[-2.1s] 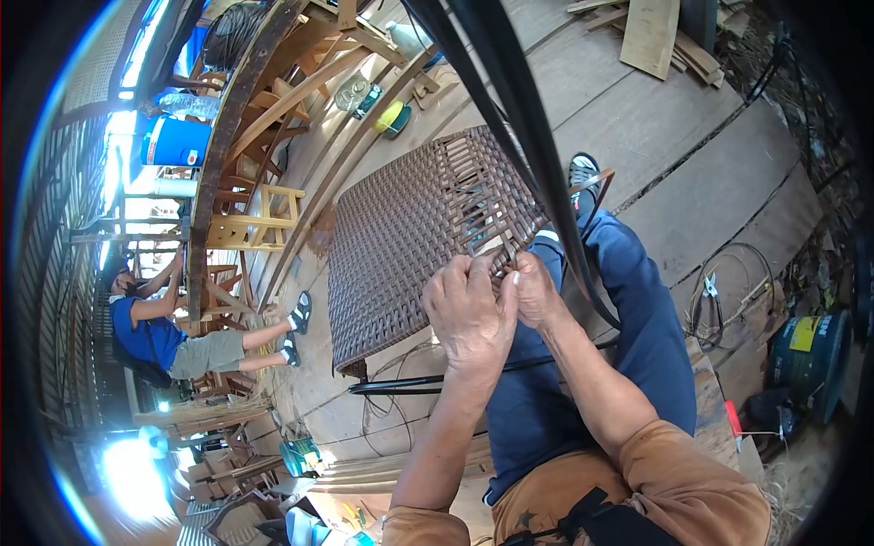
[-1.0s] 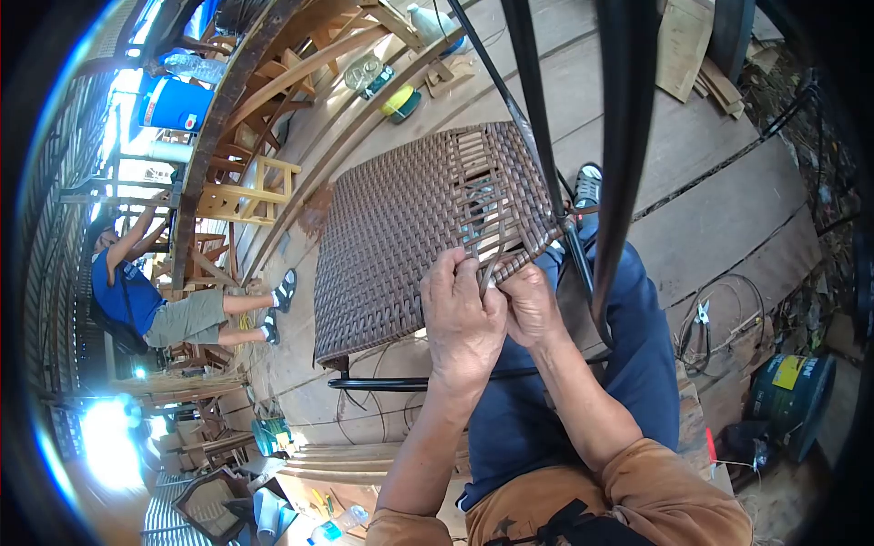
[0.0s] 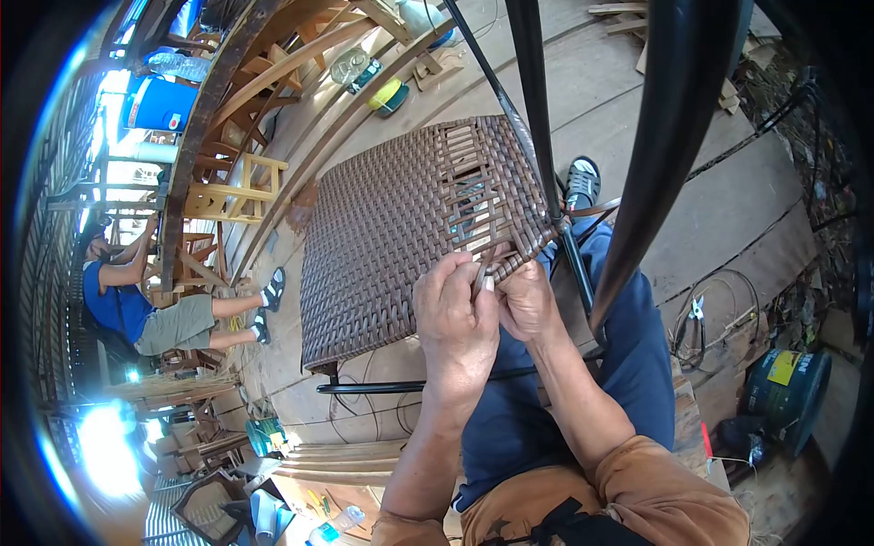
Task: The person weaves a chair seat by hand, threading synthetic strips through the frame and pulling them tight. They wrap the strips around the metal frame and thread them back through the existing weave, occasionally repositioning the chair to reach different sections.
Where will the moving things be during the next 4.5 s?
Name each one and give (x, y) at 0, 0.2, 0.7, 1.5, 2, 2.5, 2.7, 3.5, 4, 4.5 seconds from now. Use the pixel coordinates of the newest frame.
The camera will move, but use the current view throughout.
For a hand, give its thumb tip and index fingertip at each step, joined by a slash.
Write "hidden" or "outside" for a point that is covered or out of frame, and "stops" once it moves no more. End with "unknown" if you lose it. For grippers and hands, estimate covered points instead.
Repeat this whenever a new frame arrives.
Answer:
long brown synthetic weaving strip: (482, 273) (485, 273) (503, 288) (529, 263) (542, 318) (543, 313) (579, 336) (651, 434) (637, 439) (645, 404)
left hand: (483, 290)/(474, 268) (486, 282)/(477, 266) (495, 331)/(494, 294) (509, 308)/(509, 294) (583, 370)/(583, 349) (581, 346)/(577, 326) (608, 443)/(620, 413) (669, 495)/(684, 485) (664, 500)/(679, 491) (664, 499)/(670, 494)
right hand: (492, 274)/(492, 255) (492, 267)/(487, 251) (511, 286)/(503, 284) (598, 247)/(584, 256) (585, 248)/(571, 262) (626, 281)/(613, 272) (599, 352)/(604, 334) (676, 487)/(673, 472) (635, 504)/(629, 487) (683, 460)/(659, 458)

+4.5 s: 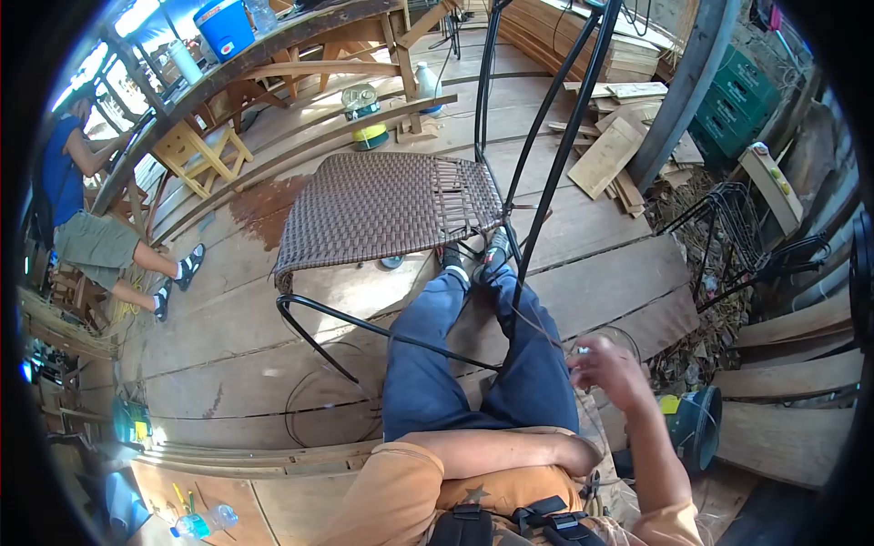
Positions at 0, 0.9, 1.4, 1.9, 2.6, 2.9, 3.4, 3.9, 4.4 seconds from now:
long brown synthetic weaving strip: (557, 344) (549, 330) (559, 359) (543, 348) (573, 349) (548, 348) (540, 302) (497, 225) (498, 212)
left hand: (584, 461)/(587, 459) (519, 327)/(531, 332) (567, 424)/(568, 423) (540, 279)/(556, 289) (553, 374)/(553, 359) (527, 277)/(534, 297) (549, 413)/(542, 395) (467, 228)/(473, 209) (470, 218)/(481, 198)
right hand: (601, 337)/(581, 354) (572, 358)/(574, 364) (610, 367)/(601, 376) (661, 476)/(662, 473) (675, 403)/(675, 407) (729, 541)/(728, 545) (594, 313)/(589, 299) (501, 241)/(501, 235) (492, 242)/(502, 222)

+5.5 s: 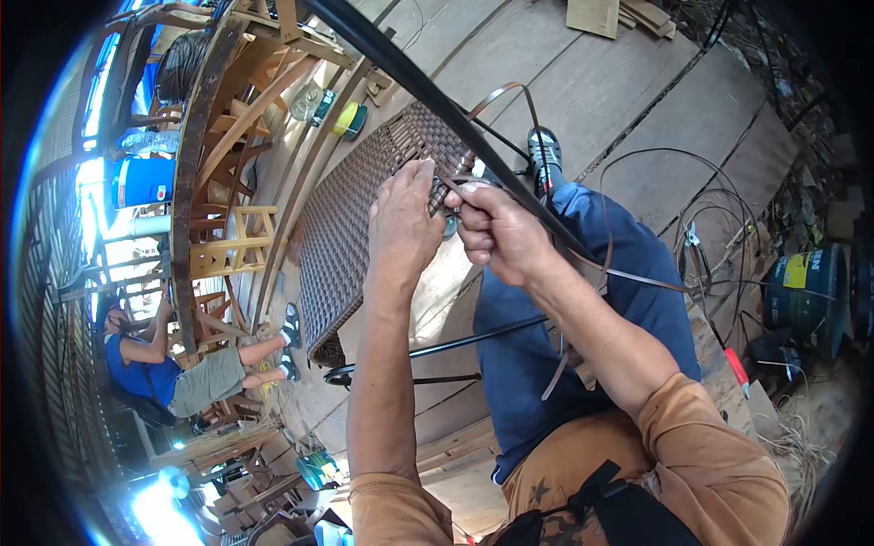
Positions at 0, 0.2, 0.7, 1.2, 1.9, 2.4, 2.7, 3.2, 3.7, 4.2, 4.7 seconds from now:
black metal chair with brown woven seat: (366, 212) (360, 212) (364, 206) (365, 207) (373, 205) (379, 204) (383, 198) (386, 196) (393, 195) (380, 207) (376, 205)
long brown synthetic weaving strip: (453, 186) (459, 185) (462, 187) (462, 191) (579, 248) (553, 255) (502, 190) (500, 185) (441, 217) (466, 212) (457, 185)
left hand: (435, 205)/(428, 163) (434, 207)/(430, 163) (433, 195)/(427, 165) (433, 180)/(428, 161) (451, 192)/(434, 161) (450, 189)/(434, 159) (447, 186)/(433, 158) (449, 186)/(434, 159) (469, 241)/(455, 207) (462, 188)/(454, 201) (467, 184)/(458, 195)
right hand: (464, 191)/(454, 203) (472, 197)/(463, 210) (479, 205)/(467, 215) (474, 202)/(464, 204) (491, 263)/(488, 229) (508, 209)/(504, 199) (502, 196)/(501, 179) (502, 171)/(499, 188) (476, 205)/(481, 209) (468, 179)/(466, 189) (439, 159)/(440, 159)

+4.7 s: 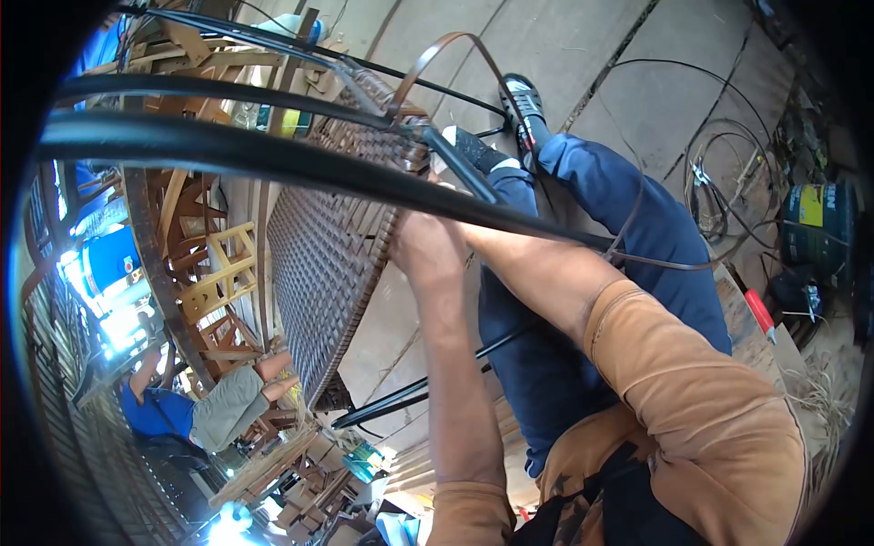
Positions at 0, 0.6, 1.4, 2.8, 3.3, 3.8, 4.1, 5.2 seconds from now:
black metal chair with brown woven seat: (335, 239) (324, 265) (324, 265) (324, 265) (327, 253) (325, 279) (332, 260) (335, 256)
long brown synthetic weaving strip: (426, 184) (445, 311) (435, 218) (424, 233) (416, 230) (435, 248) (449, 234) (450, 213)
left hand: (438, 189)/(430, 202) (516, 358)/(517, 344) (395, 537)/(389, 530) (435, 236)/(445, 234) (431, 227)/(441, 225) (446, 246)/(423, 222) (428, 214)/(427, 210) (421, 200)/(418, 196)
right hand: (397, 151)/(399, 150) (457, 228)/(461, 230) (460, 249)/(462, 257) (421, 290)/(422, 289) (412, 282)/(419, 276) (440, 282)/(459, 298) (464, 268)/(478, 282) (472, 228)/(479, 250)

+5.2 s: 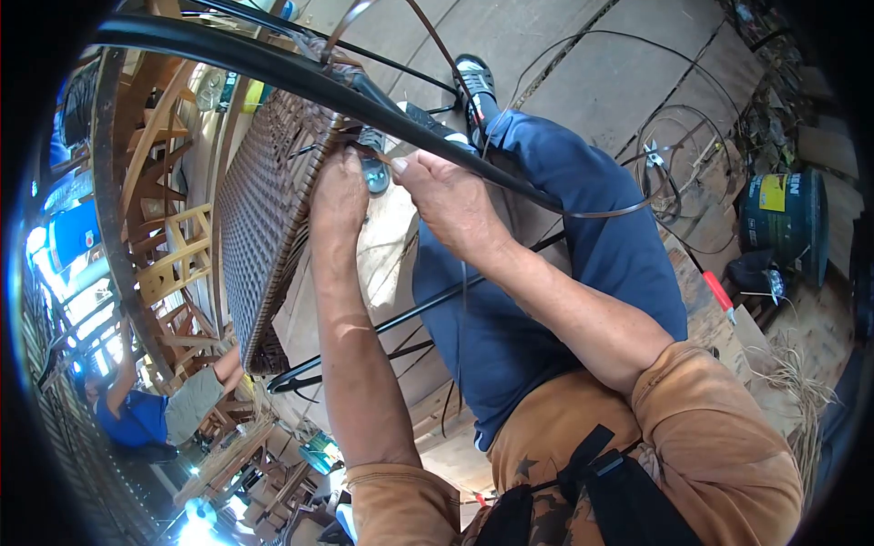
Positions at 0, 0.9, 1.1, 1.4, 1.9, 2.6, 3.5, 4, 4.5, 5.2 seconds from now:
long brown synthetic weaving strip: (378, 156) (349, 152) (369, 249) (366, 289) (368, 165) (354, 225) (332, 311) (404, 230) (386, 256) (297, 438)
left hand: (354, 146)/(355, 148) (364, 169)/(352, 166) (426, 274)/(406, 264) (393, 297)/(370, 261) (338, 152)/(347, 155) (352, 279)/(393, 289) outside (325, 348)/(286, 338) (291, 393)/(288, 392) outside
right hand: (395, 164)/(405, 190) (366, 148)/(372, 141) (376, 170)/(367, 182) (371, 202)/(376, 195) (351, 145)/(359, 161) (407, 200)/(392, 230) (386, 289)/(394, 309) (450, 243)/(450, 267) (434, 262)/(439, 279) (418, 271)/(426, 281)

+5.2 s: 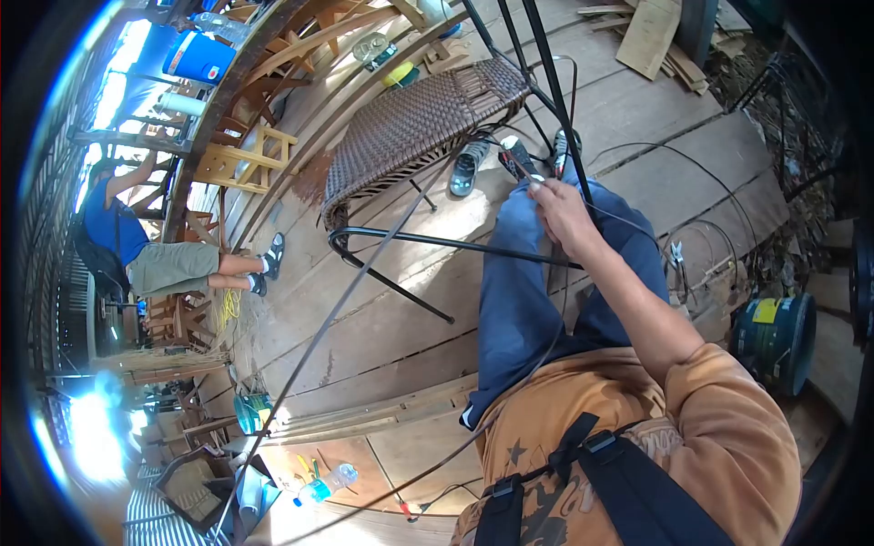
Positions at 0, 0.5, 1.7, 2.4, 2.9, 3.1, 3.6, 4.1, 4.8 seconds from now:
long brown synthetic weaving strip: (382, 246) (524, 162) (490, 258) (475, 255) (499, 263) (505, 245) (513, 252) (624, 180) (481, 208)
left hand: outside (396, 256)/(398, 265) (471, 331)/(478, 335) (353, 357)/(360, 356) (519, 279)/(515, 271) (525, 259)/(519, 252) (457, 274)/(465, 266) (610, 156)/(631, 178) (478, 247)/(492, 260)
right hand: (533, 188)/(531, 200) (543, 194)/(538, 203) (545, 191)/(543, 202) (527, 197)/(525, 209) (533, 198)/(533, 209) (544, 198)/(543, 210) (693, 287)/(689, 296) unknown

